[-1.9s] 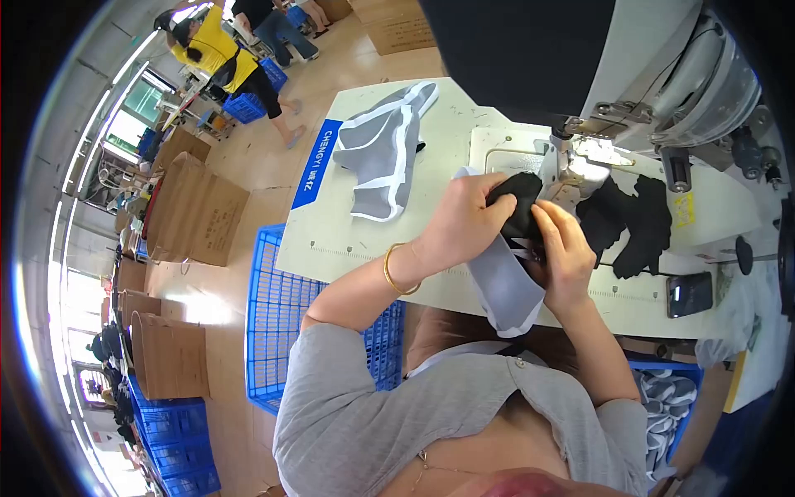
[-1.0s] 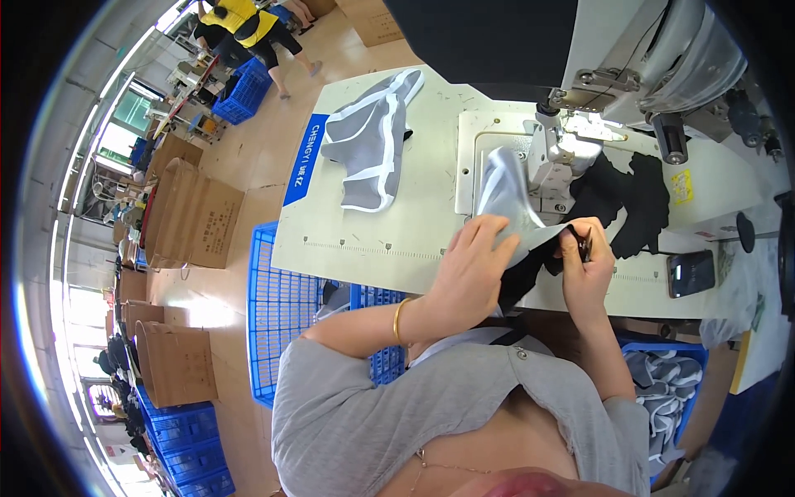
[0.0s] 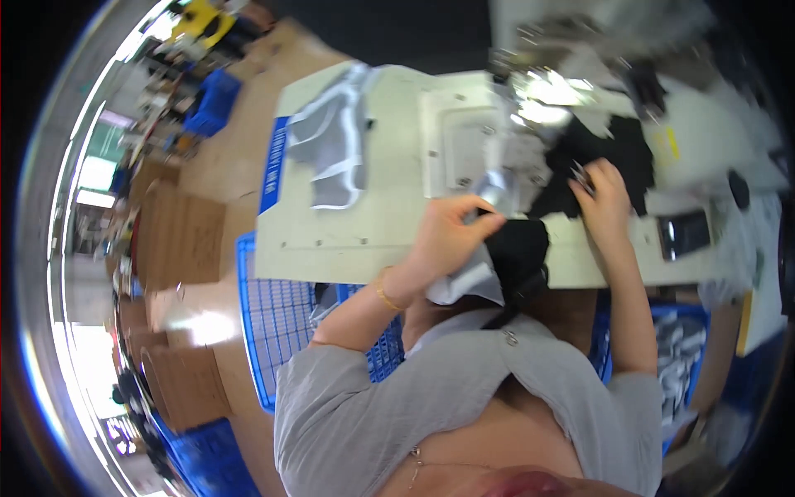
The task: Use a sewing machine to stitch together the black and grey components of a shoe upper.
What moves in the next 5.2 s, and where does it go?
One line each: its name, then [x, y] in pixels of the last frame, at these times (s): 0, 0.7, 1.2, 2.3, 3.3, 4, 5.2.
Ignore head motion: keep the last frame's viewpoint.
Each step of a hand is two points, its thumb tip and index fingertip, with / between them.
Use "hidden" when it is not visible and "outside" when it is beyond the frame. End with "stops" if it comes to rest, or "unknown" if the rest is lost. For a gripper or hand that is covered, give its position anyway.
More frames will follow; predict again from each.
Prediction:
grey and black shoe upper: [497, 251] [486, 256] [482, 248] [486, 253] [488, 252] [475, 244] [468, 137]
metal thread snips: [581, 178] [556, 233] [537, 210] [537, 209] [552, 212] [555, 201] [569, 147]
left hand: [495, 220]/[490, 218] [485, 225]/[482, 222] [462, 201]/[475, 211] [480, 227]/[475, 219] [472, 231]/[472, 224] [467, 224]/[468, 213] [449, 32]/[459, 28]
right hand: [575, 184]/[586, 176] [521, 242]/[523, 241] [508, 222]/[512, 221] [513, 217]/[516, 217] [529, 218]/[534, 217] [529, 216]/[531, 213] [533, 150]/[528, 150]

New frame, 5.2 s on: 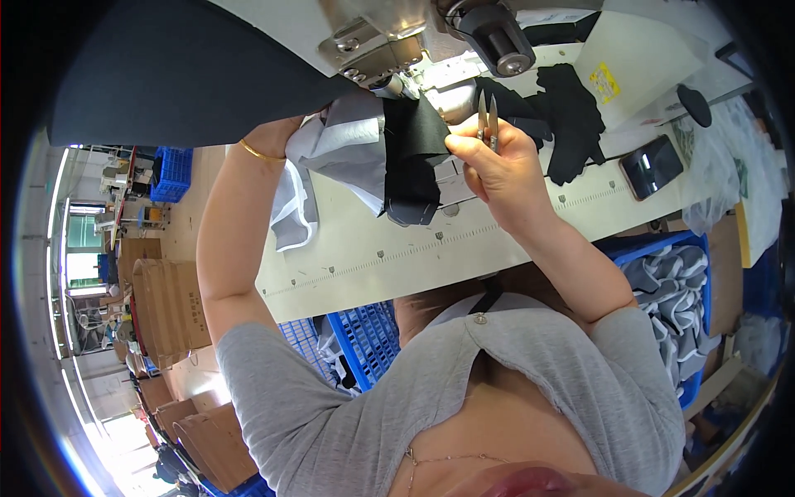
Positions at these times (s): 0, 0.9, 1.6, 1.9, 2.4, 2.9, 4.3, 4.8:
grey and black shoe upper: [383, 149] [362, 118] [348, 114] [339, 110] [339, 105] [332, 107] [420, 244] [454, 248]
metal thread snips: [488, 124] [478, 129] [476, 128] [474, 127] [463, 126] [456, 126] [425, 167] [448, 185]
left hand: [335, 53]/[347, 43] [391, 161]/[392, 138] [408, 147]/[420, 124] [406, 138]/[417, 117] [400, 126]/[409, 107] [397, 122]/[405, 103] [384, 233]/[374, 223] [433, 244]/[421, 240]
right hand: [451, 141]/[447, 142] [446, 139]/[444, 148] [439, 137]/[423, 141] [436, 140]/[415, 130] [433, 139]/[408, 122] [426, 146]/[400, 121] [398, 205]/[393, 175] [427, 221]/[435, 215]

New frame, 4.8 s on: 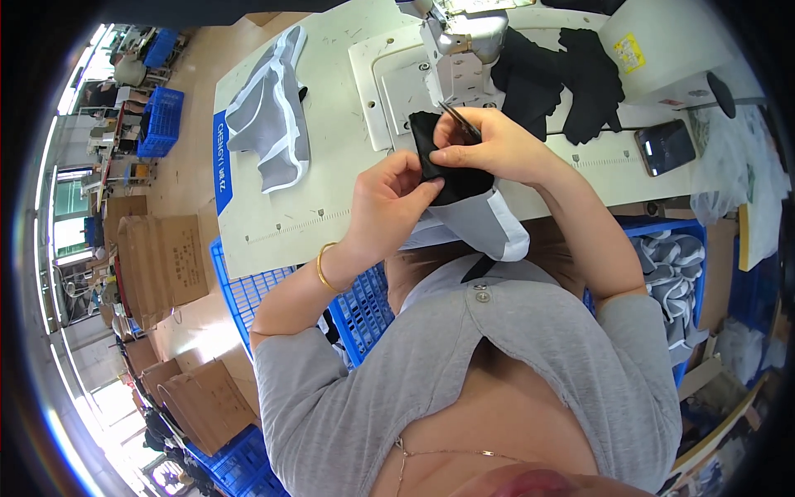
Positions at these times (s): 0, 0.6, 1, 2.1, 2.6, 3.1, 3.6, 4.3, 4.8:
grey and black shoe upper: [462, 193] [464, 196] [452, 201] [455, 203] [458, 206] [455, 200] [434, 160] [422, 120] [419, 120]
metal thread snips: [462, 123] [519, 121] [502, 158] [478, 182] [506, 191] [501, 191] [517, 125] [523, 66] [518, 75]
left hand: [439, 187]/[426, 182] [441, 157]/[428, 175] [433, 152]/[409, 130] [426, 151]/[424, 168] [428, 188]/[422, 179] [424, 173]/[420, 165] [421, 80]/[426, 72] [417, 28]/[420, 11] [396, 25]/[406, 12]
right hand: [436, 159]/[445, 155] [474, 128]/[478, 94] [469, 160]/[473, 159] [480, 207]/[459, 188] [479, 194]/[466, 172] [480, 189]/[471, 172] [473, 122]/[477, 116] [479, 60]/[482, 76] [475, 65]/[486, 88]

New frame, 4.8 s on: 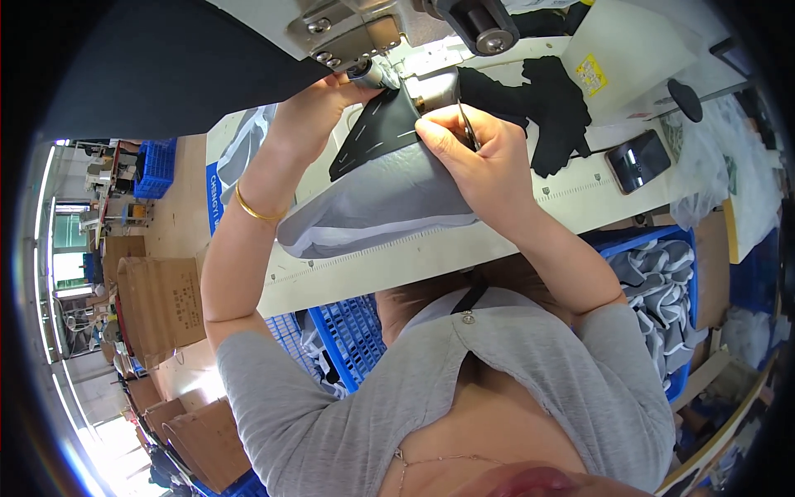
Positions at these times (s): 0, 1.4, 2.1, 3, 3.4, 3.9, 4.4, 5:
grey and black shoe upper: [385, 180] [413, 185] [414, 171] [375, 157] [368, 196] [376, 253] [380, 298] [403, 270]
metal thread snips: [468, 128] [473, 143] [462, 114] [468, 125] [457, 193] [466, 220] [479, 211] [459, 236]
left hand: [359, 85]/[367, 70] [402, 138]/[402, 116] [385, 123]/[400, 104] [374, 205]/[374, 203] [340, 189]/[336, 173] [371, 226]/[356, 206] [432, 227]/[420, 253] [407, 247]/[396, 240]
right hand: [426, 126]/[441, 145] [429, 139]/[427, 148] [418, 114]/[419, 127] [424, 128]/[431, 138] [419, 251]/[389, 163] [448, 252]/[452, 243] [456, 229]/[454, 231] [436, 248]/[441, 237]

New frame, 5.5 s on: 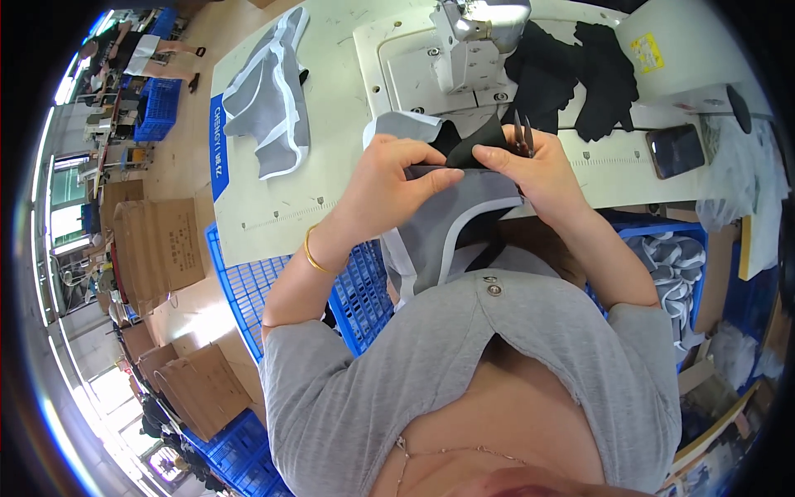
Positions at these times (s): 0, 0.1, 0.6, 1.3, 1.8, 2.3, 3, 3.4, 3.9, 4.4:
grey and black shoe upper: [445, 205] [445, 202] [445, 202] [456, 194] [453, 202] [457, 197] [360, 98] [370, 61] [338, 52] [364, 23]
metal thread snips: [523, 137] [512, 152] [531, 169] [546, 155] [504, 161] [516, 167] [522, 85] [544, 50] [519, 56] [515, 51]
left hand: [448, 179]/[443, 171] [452, 178]/[446, 178] [434, 136]/[443, 145] [456, 165]/[455, 162] [460, 166]/[457, 161] [451, 167]/[446, 159] [424, 32]/[422, 25] [397, 13]/[395, 6] outside [213, 8]/[203, 2]
right hand: [479, 153]/[479, 157] [471, 158]/[478, 156] [506, 176]/[489, 183] [514, 156]/[498, 153] [504, 159]/[497, 149] [515, 167]/[505, 156] [475, 82]/[465, 94] [495, 41]/[480, 53] [473, 48]/[460, 64] [473, 45]/[466, 70]

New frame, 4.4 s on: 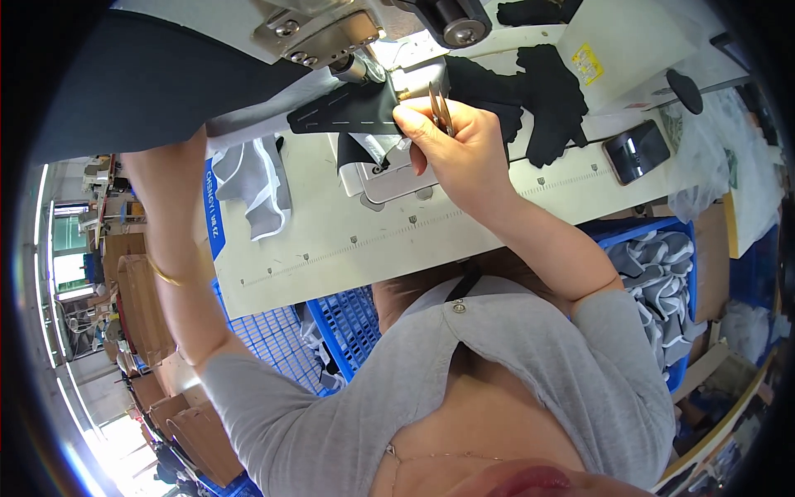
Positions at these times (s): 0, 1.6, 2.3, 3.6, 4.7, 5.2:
grey and black shoe upper: [311, 109] [318, 80] [322, 82] [331, 81] [337, 85] [343, 92]
metal thread snips: [440, 109] [423, 107] [417, 128] [408, 124] [420, 132] [430, 166]
left hand: [189, 101]/[180, 94] [366, 121]/[381, 87] [375, 113]/[386, 90] [353, 123]/[377, 89] [367, 131]/[367, 93] [323, 93]/[322, 79]
right hand: [401, 114]/[400, 136] [389, 111]/[380, 135] [390, 128]/[384, 135] [380, 133]/[369, 124] [388, 142]/[372, 117] [398, 172]/[384, 177]

